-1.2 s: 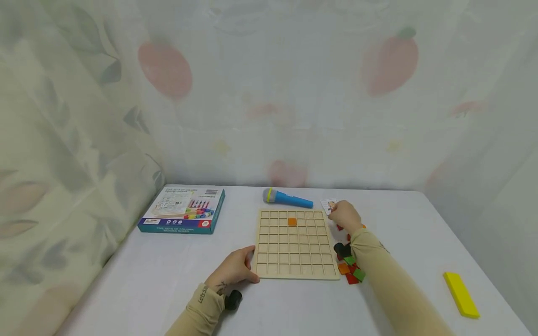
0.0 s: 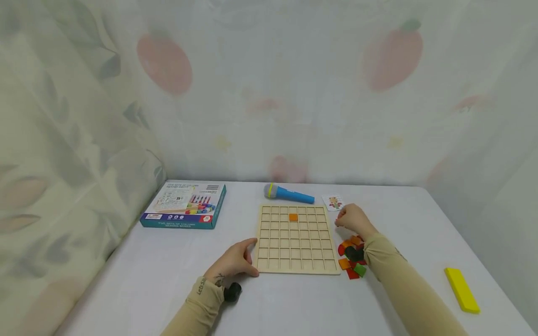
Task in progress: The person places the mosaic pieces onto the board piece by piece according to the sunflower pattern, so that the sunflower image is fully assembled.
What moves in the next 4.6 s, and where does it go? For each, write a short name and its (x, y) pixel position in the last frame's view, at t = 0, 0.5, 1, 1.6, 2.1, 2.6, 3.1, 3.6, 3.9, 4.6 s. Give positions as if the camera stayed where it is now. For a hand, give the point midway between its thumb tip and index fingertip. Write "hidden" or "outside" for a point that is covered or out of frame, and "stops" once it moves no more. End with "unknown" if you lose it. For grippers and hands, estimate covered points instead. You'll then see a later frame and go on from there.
red triangle tile: (338, 225) (295, 214) (284, 210) (284, 212) stops
right hand: (332, 224) (289, 214) (278, 209) (277, 212) (278, 210) (277, 210) (277, 210) (277, 210) (278, 214) (279, 215)

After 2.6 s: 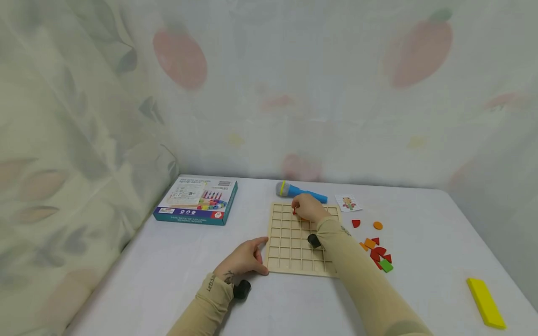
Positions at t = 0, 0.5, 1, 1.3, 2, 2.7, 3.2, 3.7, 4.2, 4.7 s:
right hand: (288, 209) (289, 209) (288, 209) (289, 213) (290, 214) (290, 213) (292, 210) (331, 194) (368, 224) (372, 241)

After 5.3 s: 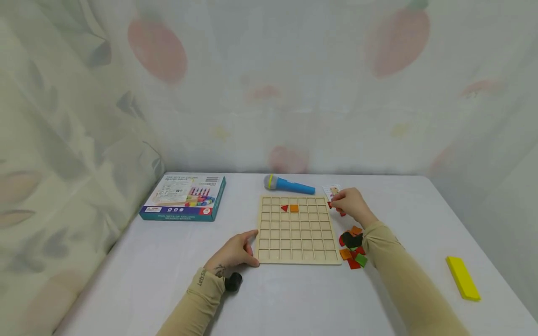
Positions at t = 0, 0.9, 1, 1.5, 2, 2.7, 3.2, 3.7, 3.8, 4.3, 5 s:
red triangle tile: (330, 205) (302, 208) stops
orange round tile: (364, 213) (364, 213) (364, 213) (364, 213) (364, 213) (364, 212) (348, 209) (305, 209) (301, 211) (294, 216) (293, 216)
right hand: (326, 204) (297, 207) (297, 207) (297, 208) (332, 199) (358, 216) (344, 207) (299, 208) (295, 211) (288, 214) (289, 216)

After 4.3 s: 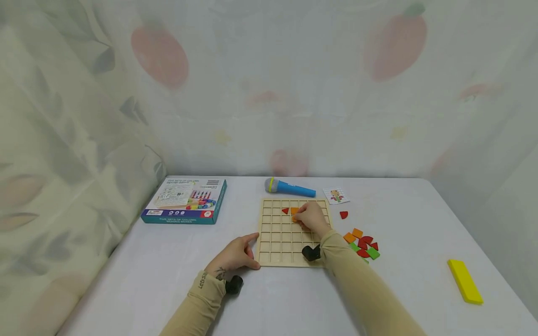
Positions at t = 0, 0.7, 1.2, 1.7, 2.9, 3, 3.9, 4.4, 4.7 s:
orange square tile: (357, 233) (357, 233) (357, 233) (356, 233) (330, 213) (318, 209) (285, 219) stops
right hand: (289, 217) (290, 218) (316, 217) (351, 233) (324, 211) (313, 207) (279, 216) stops

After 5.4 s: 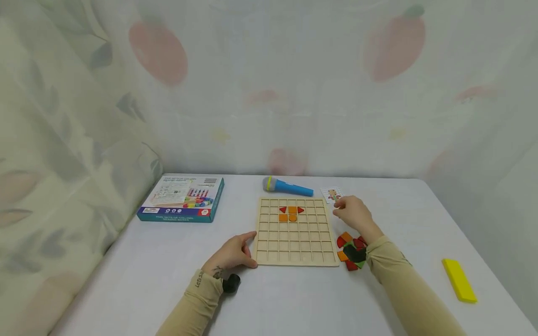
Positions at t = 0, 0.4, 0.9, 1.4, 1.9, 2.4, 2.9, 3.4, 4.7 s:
orange square tile: (346, 237) (346, 237) (346, 236) (319, 212) (303, 217) stops
orange square tile: (343, 256) (343, 256) (343, 256) (343, 256) (343, 256) (343, 256) (343, 256) (343, 256) (333, 237)
right hand: (328, 211) (341, 235) (341, 238) (315, 211) (298, 214) (298, 218) (317, 211) (337, 246) (328, 239)

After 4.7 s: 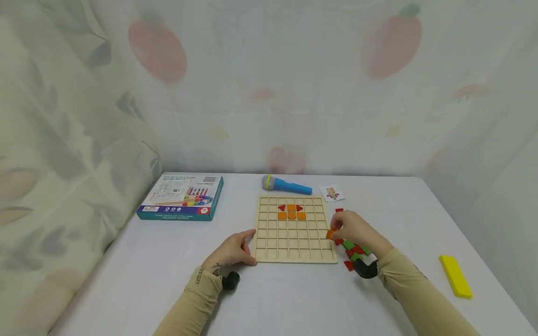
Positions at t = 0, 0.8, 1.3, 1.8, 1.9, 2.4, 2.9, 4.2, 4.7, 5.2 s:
orange square tile: (331, 234) (292, 224) stops
red triangle tile: (369, 242) (369, 242) (369, 242) (369, 242) (369, 242) (369, 242) (369, 242) (309, 223) (303, 224) (302, 224)
right hand: (326, 237) (288, 223) (285, 223) (285, 222) (288, 218) (344, 220) (366, 244) (305, 222) (297, 223) (297, 223)

